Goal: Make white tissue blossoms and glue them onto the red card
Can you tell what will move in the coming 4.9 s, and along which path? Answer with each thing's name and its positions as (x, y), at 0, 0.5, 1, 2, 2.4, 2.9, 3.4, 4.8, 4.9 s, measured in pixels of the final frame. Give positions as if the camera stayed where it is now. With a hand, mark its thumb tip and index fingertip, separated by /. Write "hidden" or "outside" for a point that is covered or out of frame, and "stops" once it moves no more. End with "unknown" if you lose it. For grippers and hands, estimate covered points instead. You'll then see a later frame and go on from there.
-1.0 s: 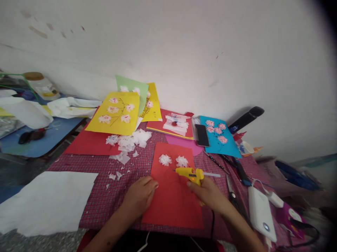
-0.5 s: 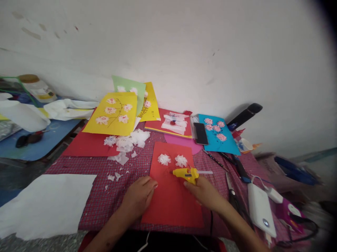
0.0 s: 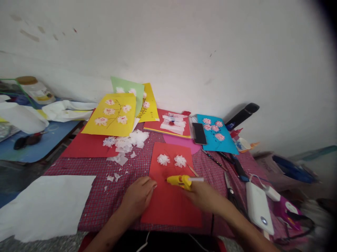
yellow hot glue gun: (198, 174) (210, 175) (206, 158) (204, 160) stops
flat wooden stick: (193, 171) (193, 171) (193, 171) (202, 175) (206, 184) (206, 201) (201, 198) (185, 162) (182, 161)
left hand: (153, 186)/(157, 188) (153, 186)/(157, 188) (154, 186)/(157, 187) (160, 181)/(161, 183) (161, 181)/(162, 183) (165, 183)/(168, 184) (165, 187)/(169, 183) (165, 175)/(169, 173) (165, 171)/(167, 170)

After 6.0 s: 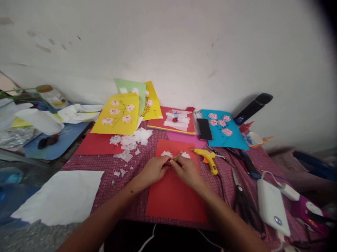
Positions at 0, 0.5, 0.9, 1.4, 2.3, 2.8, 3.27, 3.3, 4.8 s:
flat wooden stick: (177, 155) (178, 155) (178, 156) (179, 156) (179, 156) (179, 156) (179, 156) (179, 156) (198, 189)
small white tissue piece: (171, 160) (171, 160) (171, 161) (170, 162) (169, 164) stops
left hand: (168, 165)/(171, 165) (169, 165)/(172, 164) (166, 167)/(174, 162) (169, 166)/(173, 164) (165, 166)/(173, 161) (166, 166)/(174, 162) (163, 168)/(172, 159) (163, 168)/(172, 158) (125, 157)/(125, 162)
right hand: (172, 161)/(172, 167) (173, 161)/(171, 164) (173, 162)/(171, 166) (173, 162)/(170, 164) (173, 161)/(171, 163) (173, 162)/(170, 163) (174, 161)/(171, 162) (174, 161)/(171, 162) (194, 189)/(191, 187)

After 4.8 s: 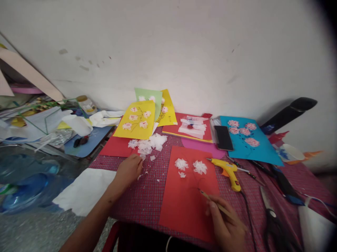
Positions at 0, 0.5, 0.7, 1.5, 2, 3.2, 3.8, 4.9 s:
flat wooden stick: (217, 205) (203, 214) (199, 212) (203, 208) (201, 203) (191, 172) (192, 175) (198, 174)
small white tissue piece: hidden (166, 180) (170, 183) (173, 194) (180, 201) (184, 177) stops
left hand: (141, 161)/(141, 165) (164, 179)/(163, 184) (169, 182)/(169, 187) (171, 200)/(174, 199) (179, 203)/(180, 208) (181, 176)/(181, 178) stops
right hand: (212, 204)/(209, 201) (195, 211)/(188, 206) (191, 209)/(184, 203) (194, 205)/(189, 201) (200, 205)/(196, 209) (186, 174)/(184, 178) (188, 173)/(186, 178) (198, 172)/(197, 177)

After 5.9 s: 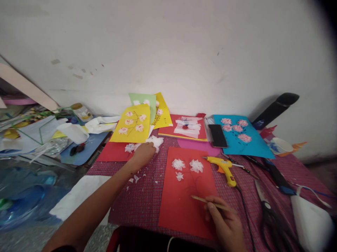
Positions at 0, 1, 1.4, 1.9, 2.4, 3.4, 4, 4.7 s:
flat wooden stick: (209, 203) (204, 206) (207, 206) (201, 199) (195, 164) (191, 165) (195, 166) (192, 170)
small white tissue piece: hidden (179, 184) (183, 194) (186, 202) hidden hidden (181, 177) (182, 177)
left hand: (151, 152)/(153, 154) (175, 184)/(173, 187) (179, 197)/(183, 191) (183, 202)/(184, 205) (184, 175)/(186, 176) (183, 175)/(184, 174) (174, 176)/(178, 175) (177, 181)/(183, 176)
right hand: (209, 203)/(205, 202) (203, 210)/(197, 202) (205, 206)/(199, 208) (202, 201)/(200, 205) (193, 169)/(193, 177) (188, 170)/(188, 176) (190, 169)/(189, 174) (190, 172)/(187, 174)

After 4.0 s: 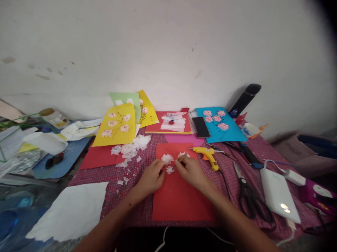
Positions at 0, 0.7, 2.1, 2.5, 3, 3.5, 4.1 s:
flat wooden stick: (181, 157) (179, 162) (196, 184) stops
left hand: (163, 171)/(167, 169) (166, 175)/(171, 169) (145, 150)/(147, 151) (144, 144)/(144, 145) (138, 147)/(140, 145) (139, 150)/(143, 149) (134, 162)/(136, 153)
right hand: (177, 161)/(177, 166) (177, 164)/(175, 167) (193, 184)/(190, 186) stops

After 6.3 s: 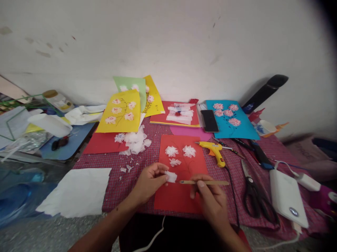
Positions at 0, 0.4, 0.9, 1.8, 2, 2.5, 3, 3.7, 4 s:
flat wooden stick: (204, 183) (191, 178) (194, 182) (200, 186) (201, 186) (199, 186) (199, 182) (195, 162) (193, 160)
small white tissue piece: (171, 176) (173, 180) (176, 181) (176, 180) (176, 180) (176, 181) (183, 191) (180, 164) (179, 163)
left hand: (170, 177)/(169, 171) (169, 179)/(170, 174) (161, 180)/(164, 166) (178, 178)/(180, 177) (178, 179)/(180, 177) (176, 185)/(180, 178) (182, 195)/(187, 193) (182, 167)/(182, 162) (181, 167)/(181, 161)
right hand: (200, 181)/(195, 181) (177, 181)/(180, 186) (180, 180)/(184, 186) (193, 183)/(186, 184) (194, 182)/(187, 183) (192, 182)/(185, 183) (194, 182)/(191, 188) (189, 162)/(188, 168) (187, 161)/(185, 164)

